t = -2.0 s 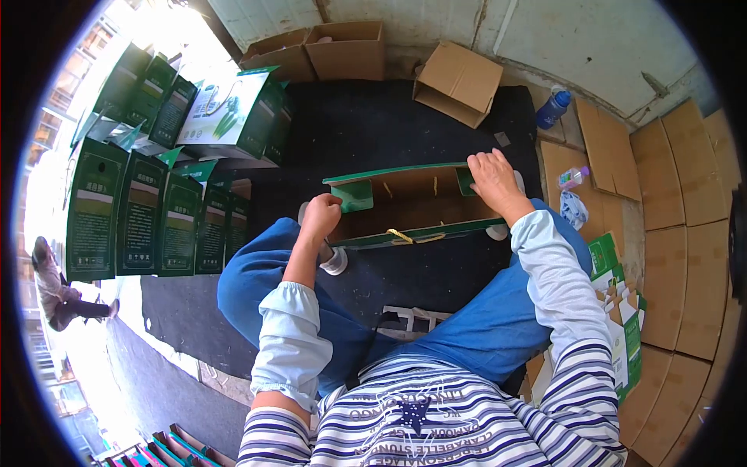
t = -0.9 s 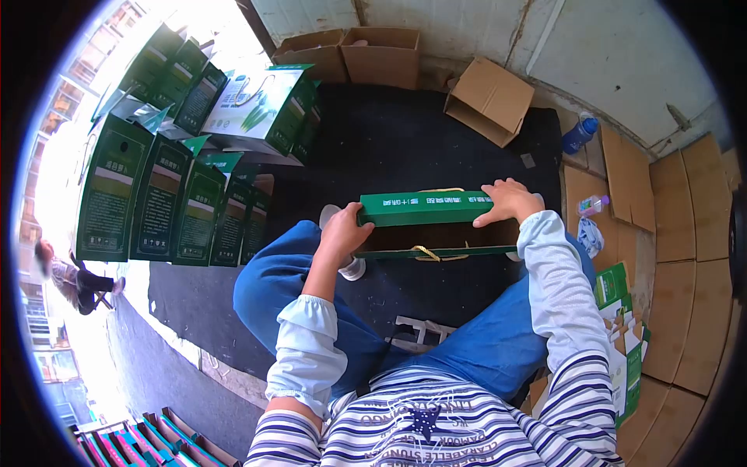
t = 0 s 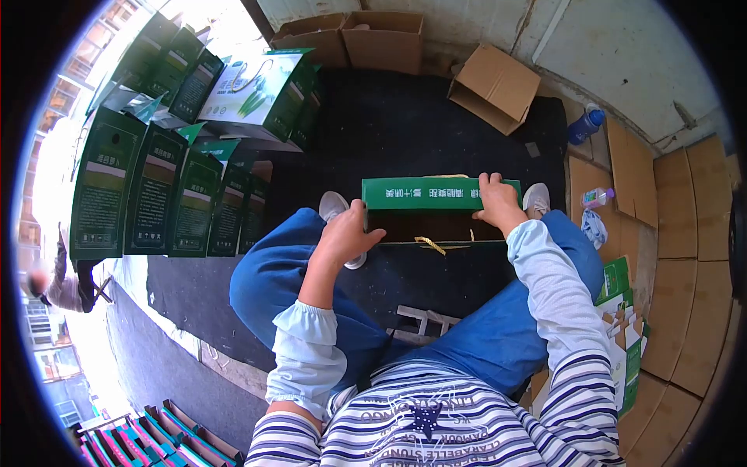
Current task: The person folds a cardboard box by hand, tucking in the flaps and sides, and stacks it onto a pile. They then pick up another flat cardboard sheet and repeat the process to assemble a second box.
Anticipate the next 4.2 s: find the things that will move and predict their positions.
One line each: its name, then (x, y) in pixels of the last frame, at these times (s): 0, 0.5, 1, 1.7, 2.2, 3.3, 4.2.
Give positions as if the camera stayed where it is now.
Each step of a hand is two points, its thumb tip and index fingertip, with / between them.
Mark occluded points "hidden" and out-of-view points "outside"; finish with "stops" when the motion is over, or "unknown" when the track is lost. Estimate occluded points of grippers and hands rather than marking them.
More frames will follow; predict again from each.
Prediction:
green and white cardboard gift box: (437, 214) (437, 215) (446, 215) (451, 216) (456, 219) (436, 189) (423, 181)
left hand: (382, 230)/(360, 211) (386, 228)/(366, 221) (384, 229)/(367, 220) (370, 204)/(363, 212) (366, 245)/(377, 213) (354, 176)/(368, 188) (375, 218)/(394, 232)
right hand: (477, 215)/(486, 178) (476, 219)/(486, 179) (483, 198)/(494, 167) (514, 205)/(509, 214) (519, 231)/(522, 216) (497, 211)/(511, 181) (489, 188)/(497, 165)

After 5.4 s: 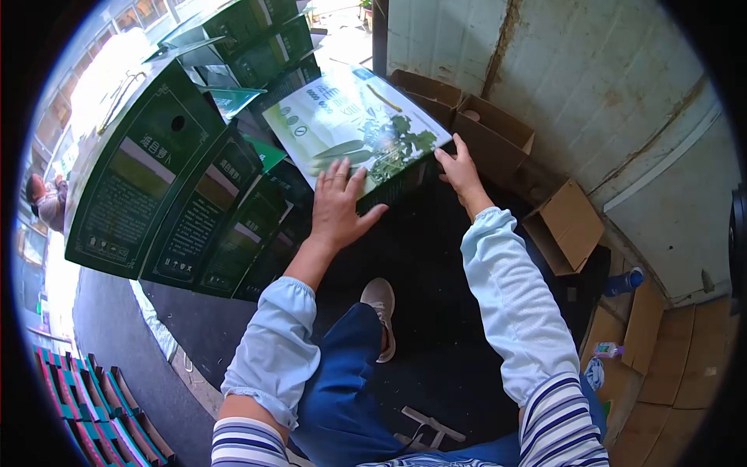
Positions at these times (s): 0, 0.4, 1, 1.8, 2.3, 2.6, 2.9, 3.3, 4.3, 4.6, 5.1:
green and white cardboard gift box: (356, 131) (347, 108) (335, 106) stops
green and white cardboard gift box: outside outside outside outside outside outside outside (635, 361) (536, 408) (523, 387) (551, 382)
left hand: (380, 208)/(360, 168) (367, 151)/(357, 122) (438, 287)/(459, 250) (472, 388)/(456, 377) (484, 385)/(467, 373) (479, 386)/(462, 374) (493, 390)/(494, 366) (584, 319)/(586, 320) (529, 339)/(529, 328) (510, 340)/(514, 311) (505, 377)/(533, 339)
right hand: (436, 149)/(452, 138) (481, 353)/(480, 334) (538, 403)/(543, 389) outside outside outside outside (597, 455)/(601, 438) (544, 420)/(549, 393) (528, 377)/(533, 361) (582, 353)/(581, 346)

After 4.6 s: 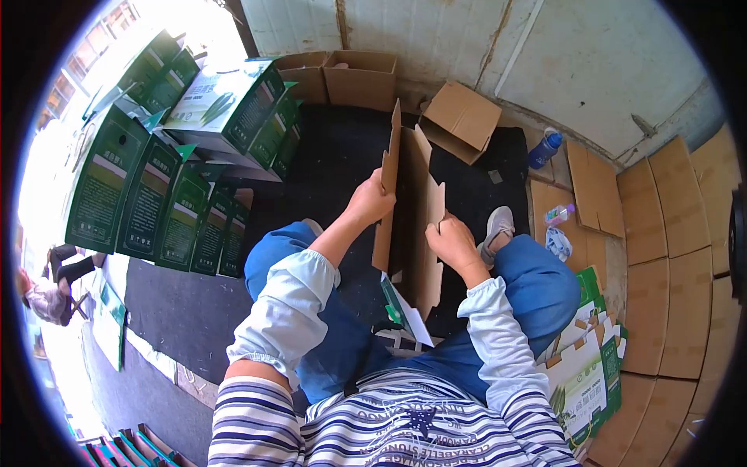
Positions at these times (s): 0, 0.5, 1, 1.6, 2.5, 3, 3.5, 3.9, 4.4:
green and white cardboard gift box: (412, 224) (433, 211) (433, 207) (437, 210) (452, 213) (451, 212) (457, 217) (453, 224) (435, 219)
left hand: (390, 195)/(387, 175) (398, 226)/(405, 183) (412, 225)/(419, 186) (424, 222)/(427, 186) (433, 266)/(429, 224) (434, 271)/(440, 246) (446, 286)/(444, 249) (461, 299)/(447, 258) (414, 242)/(402, 242)
right hand: (430, 225)/(434, 214) (475, 186)/(478, 185) (468, 183)/(479, 164) (435, 297)/(438, 295) (447, 248)/(453, 243) (485, 146)/(495, 137) (488, 180)/(488, 177) (505, 187)/(505, 184) (492, 187)/(510, 220)

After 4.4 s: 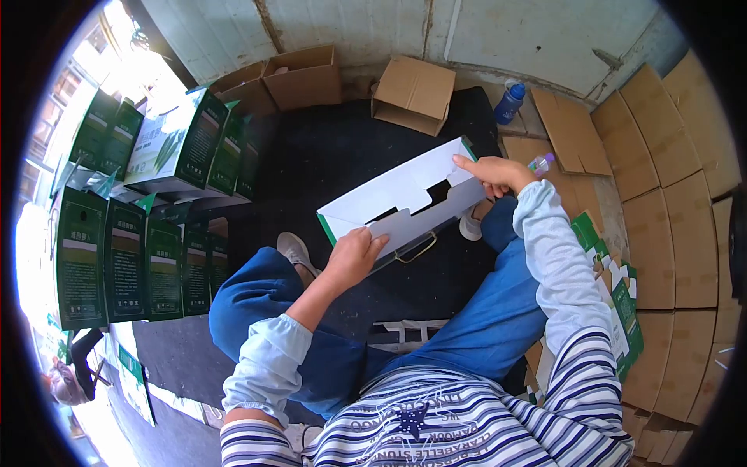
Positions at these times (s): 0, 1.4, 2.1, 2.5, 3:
left hand: (384, 238)/(373, 240) (394, 255)/(385, 224) (356, 206)/(345, 168) unknown
right hand: (455, 158)/(484, 188) (444, 223)/(435, 192) (547, 153)/(530, 132) unknown

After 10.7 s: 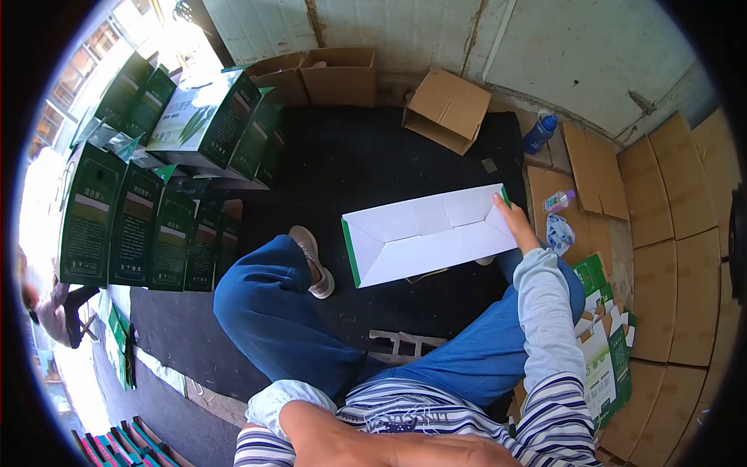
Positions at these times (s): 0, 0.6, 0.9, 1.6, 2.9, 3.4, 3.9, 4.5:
green and white cardboard gift box: (428, 236) (428, 238) (431, 248) (419, 215) (419, 241) (413, 247) stops
left hand: outside (333, 200)/(332, 210) (336, 215)/(358, 240) (306, 211)/(325, 207) (353, 246)/(345, 230) (350, 249)/(345, 235) (345, 242)/(341, 222) (348, 245)/(343, 228)
right hand: (497, 195)/(494, 206) (498, 197)/(492, 207) (516, 188)/(490, 206) (516, 197)/(498, 207) (487, 217)/(496, 196) (474, 243)/(477, 218) (472, 242)/(474, 220) (477, 255)/(486, 221)

